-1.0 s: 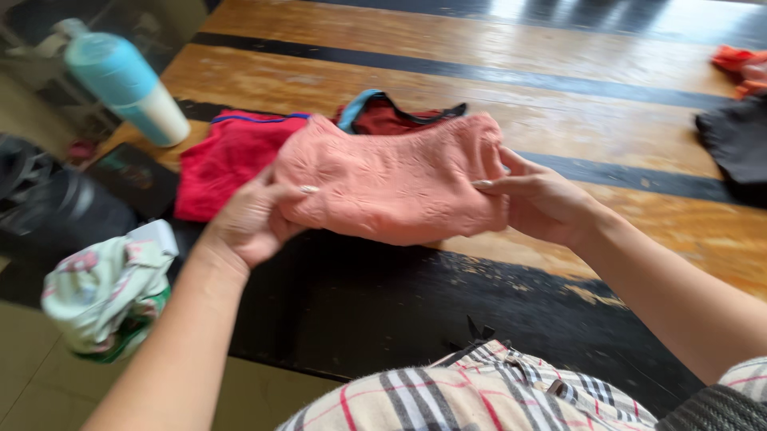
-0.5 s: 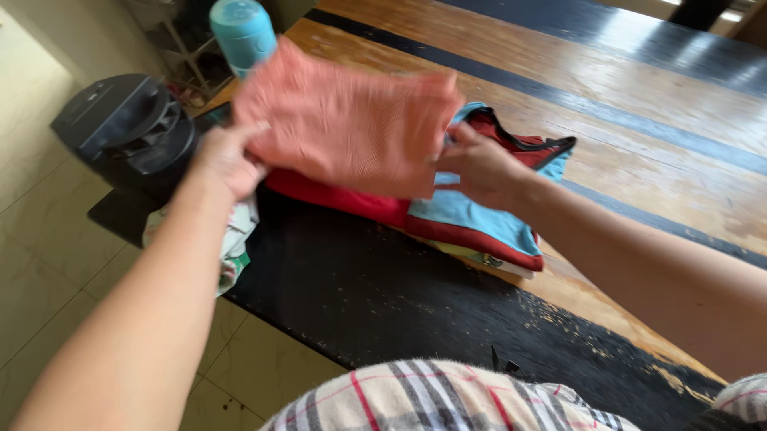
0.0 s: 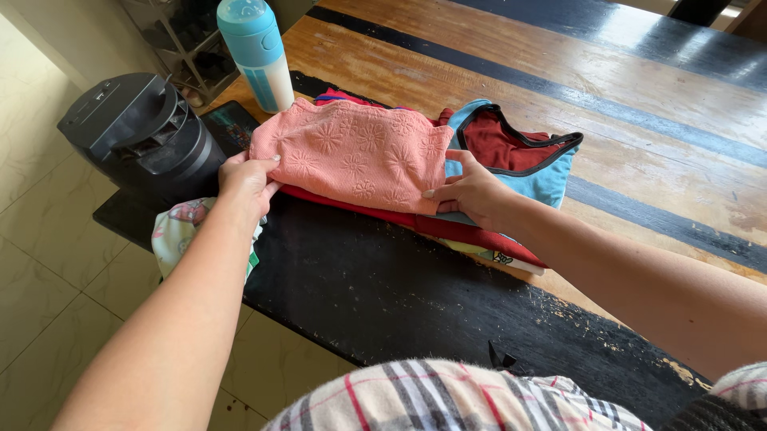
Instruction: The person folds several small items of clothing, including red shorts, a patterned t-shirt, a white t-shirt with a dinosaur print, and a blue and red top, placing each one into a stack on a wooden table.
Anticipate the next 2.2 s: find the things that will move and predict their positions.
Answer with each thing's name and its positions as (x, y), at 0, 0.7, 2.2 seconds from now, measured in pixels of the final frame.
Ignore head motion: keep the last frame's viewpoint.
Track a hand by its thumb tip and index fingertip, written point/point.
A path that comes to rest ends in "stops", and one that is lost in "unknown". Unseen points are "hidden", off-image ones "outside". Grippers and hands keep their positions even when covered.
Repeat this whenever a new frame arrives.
folded pink embossed garment: (352, 156) (335, 145) (335, 145)
left hand: (276, 157)/(270, 141) (423, 203)/(375, 168) outside
right hand: (431, 195)/(443, 155) (537, 222)/(540, 195) outside

